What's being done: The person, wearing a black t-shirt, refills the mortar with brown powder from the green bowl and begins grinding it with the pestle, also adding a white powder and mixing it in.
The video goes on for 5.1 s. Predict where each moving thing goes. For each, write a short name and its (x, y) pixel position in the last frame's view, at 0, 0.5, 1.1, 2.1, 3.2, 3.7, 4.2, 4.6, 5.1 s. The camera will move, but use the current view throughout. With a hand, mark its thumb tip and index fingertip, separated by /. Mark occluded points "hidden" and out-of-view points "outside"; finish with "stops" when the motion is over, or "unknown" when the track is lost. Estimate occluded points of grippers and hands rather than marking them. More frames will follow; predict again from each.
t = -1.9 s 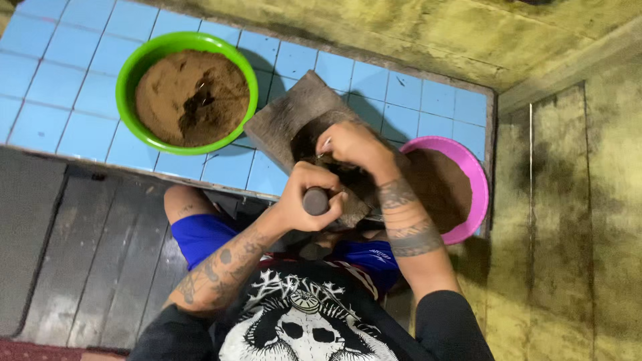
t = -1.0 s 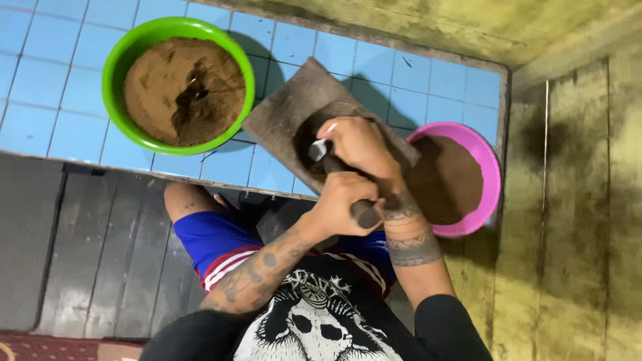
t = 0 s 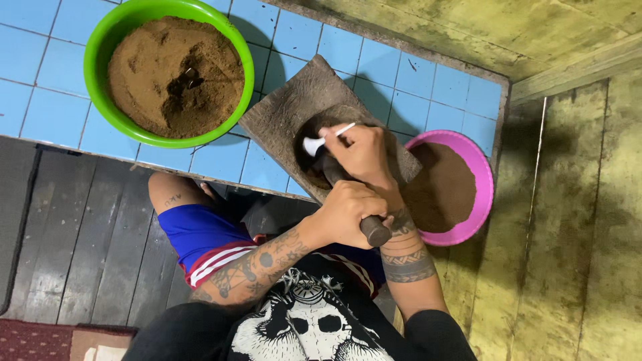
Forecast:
dark wooden pestle: (353, 198) (353, 198) (352, 198) (330, 213) (347, 221) (317, 203) (320, 202) (319, 223) (320, 209)
small white plastic spoon: (324, 139) (325, 146) (321, 141) (325, 139) (359, 127) (357, 130) (358, 135) (359, 131) (346, 152)
left hand: (391, 223)/(372, 222) (392, 221)/(372, 222) (396, 222)/(370, 223) (359, 231)/(342, 237) (372, 216)/(353, 222) (350, 192)/(328, 210) (355, 192)/(328, 206) (363, 215)/(329, 232) (359, 201)/(330, 218)
right hand: (326, 135)/(325, 133) (326, 133)/(324, 136) (322, 137)/(319, 134) (329, 131)/(327, 130) (365, 130)/(362, 124) (360, 128)/(358, 128) (368, 126)/(365, 128) (373, 123)/(367, 120) (354, 147)/(350, 154)

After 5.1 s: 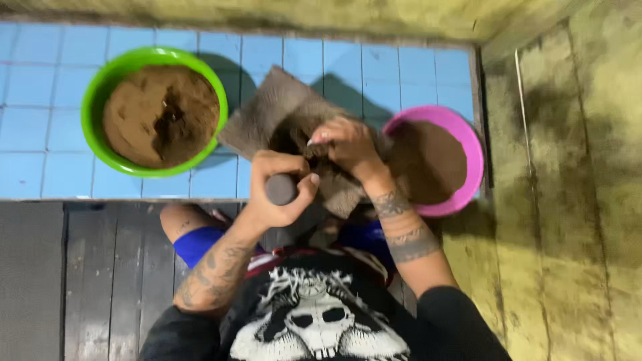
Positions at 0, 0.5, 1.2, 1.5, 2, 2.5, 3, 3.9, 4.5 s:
dark wooden pestle: (282, 188) (288, 191) (286, 199) (286, 183) (287, 176) (292, 175) (291, 176) (290, 168) (294, 183)
small white plastic spoon: (315, 142) (318, 137) (313, 137) (328, 133) (325, 106) (316, 111) (318, 124) (321, 135) (305, 131)
left hand: (315, 174)/(294, 195) (321, 186)/(305, 201) (321, 187)/(300, 206) (312, 172)/(294, 192) (314, 164)/(300, 182) (313, 165)/(295, 182) (325, 169)/(305, 186) (318, 161)/(298, 178) (324, 177)/(309, 190)
right hand: (322, 136)/(319, 143) (318, 137)/(322, 143) (307, 132)/(313, 144) (331, 127)/(330, 132) (327, 101)/(324, 103) (316, 95)/(314, 102) (312, 119)/(308, 125) (321, 134)/(322, 141) (302, 129)/(301, 137)

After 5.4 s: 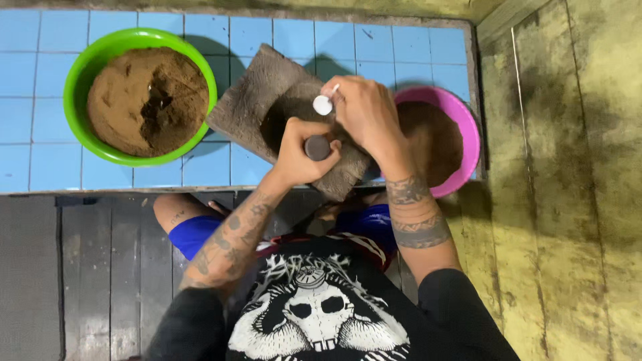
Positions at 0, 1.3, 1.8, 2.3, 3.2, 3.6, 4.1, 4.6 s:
dark wooden pestle: (317, 147) (274, 142) (278, 135) (281, 147) (280, 171) (296, 140) (297, 150) (297, 137)
small white plastic spoon: (326, 101) (335, 136) (337, 108) (322, 104) (307, 124) (300, 108) (318, 87) (315, 83)
left hand: (335, 141)/(323, 155) (302, 135)/(288, 154) (303, 127)/(290, 147) (305, 137)/(289, 156) (313, 156)/(295, 177) (321, 134)/(305, 149) (320, 143)/(303, 158) (322, 130)/(295, 141)
right hand: (329, 91)/(326, 97) (333, 130)/(339, 137) (338, 95)/(340, 99) (325, 90)/(329, 102) (304, 117)/(309, 127) (300, 107)/(299, 115) (324, 79)/(319, 88) (321, 73)/(315, 76)

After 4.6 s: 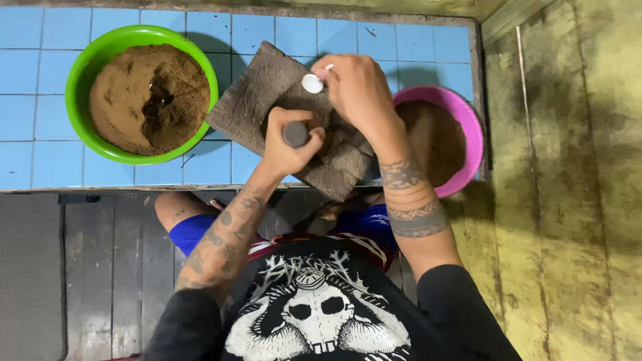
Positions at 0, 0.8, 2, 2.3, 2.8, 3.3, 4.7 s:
dark wooden pestle: (295, 134) (280, 161) (267, 171) (277, 161) (279, 156) (272, 164) (291, 163)
small white plastic spoon: (315, 80) (307, 121) (310, 122) (309, 83) (318, 94) (299, 106) (306, 108)
left hand: (320, 127)/(293, 139) (310, 148)/(295, 165) (303, 153)/(279, 170) (305, 146)/(284, 163) (307, 143)/(292, 160) (300, 150)/(283, 170) (320, 154)/(291, 166)
right hand: (321, 70)/(315, 73) (307, 122)/(311, 129) (318, 121)/(312, 127) (306, 70)/(305, 78) (320, 81)/(316, 88) (301, 99)/(299, 106) (316, 102)/(300, 106)

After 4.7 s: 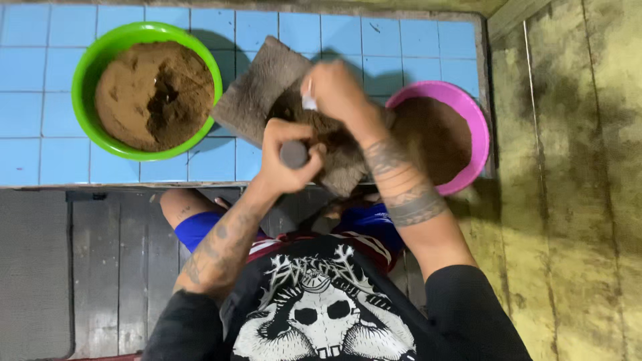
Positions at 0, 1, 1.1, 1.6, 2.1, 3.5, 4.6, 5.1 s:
dark wooden pestle: (294, 153) (285, 146) (275, 142) (309, 143) (289, 125) (279, 177) (280, 178) (289, 148)
small white plastic spoon: (309, 98) (317, 79) (309, 83) (334, 76) (310, 67) (302, 106) (297, 112) (318, 108)
left hand: (324, 143)/(294, 156) (308, 136)/(296, 153) (306, 130)/(283, 150) (332, 132)/(309, 147) (316, 119)/(297, 135) (312, 158)/(289, 175) (314, 156)/(292, 181) (321, 134)/(293, 154)
right hand: (320, 93)/(303, 97) (319, 67)/(317, 72) (312, 80)/(303, 78) (335, 65)/(336, 72) (311, 53)/(308, 60) (308, 111)/(299, 115) (295, 114)/(296, 119) (322, 111)/(330, 122)

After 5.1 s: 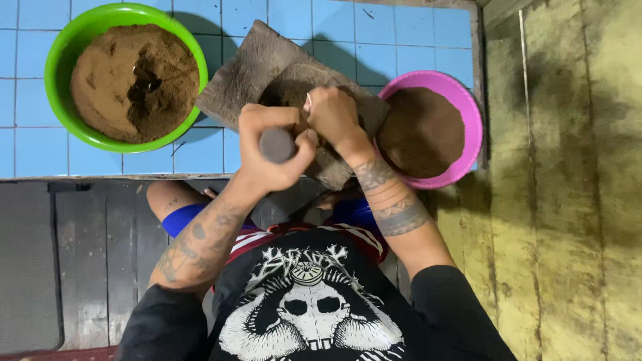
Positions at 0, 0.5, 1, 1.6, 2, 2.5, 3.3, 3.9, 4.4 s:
dark wooden pestle: (277, 144) (276, 164) (293, 122) (281, 151) (283, 142) (286, 142) (296, 135) (278, 151) (270, 132)
small white plastic spoon: (309, 101) (285, 101) (325, 106) (293, 87) (310, 75) (315, 82) (324, 111) (302, 87) (332, 93)
left hand: (310, 130)/(281, 150) (307, 149)/(286, 165) (316, 115)/(293, 128) (311, 137)/(287, 156) (310, 131)/(289, 144) (313, 134)/(296, 150) (322, 127)/(296, 144) (310, 135)/(283, 158) (300, 118)/(278, 138)
right hand: (313, 104)/(321, 116) (297, 107)/(281, 109) (333, 96)/(332, 97) (306, 87)/(289, 93) (318, 66)/(312, 77) (317, 73)/(311, 79) (322, 98)/(327, 106) (313, 81)/(299, 87) (341, 84)/(331, 92)

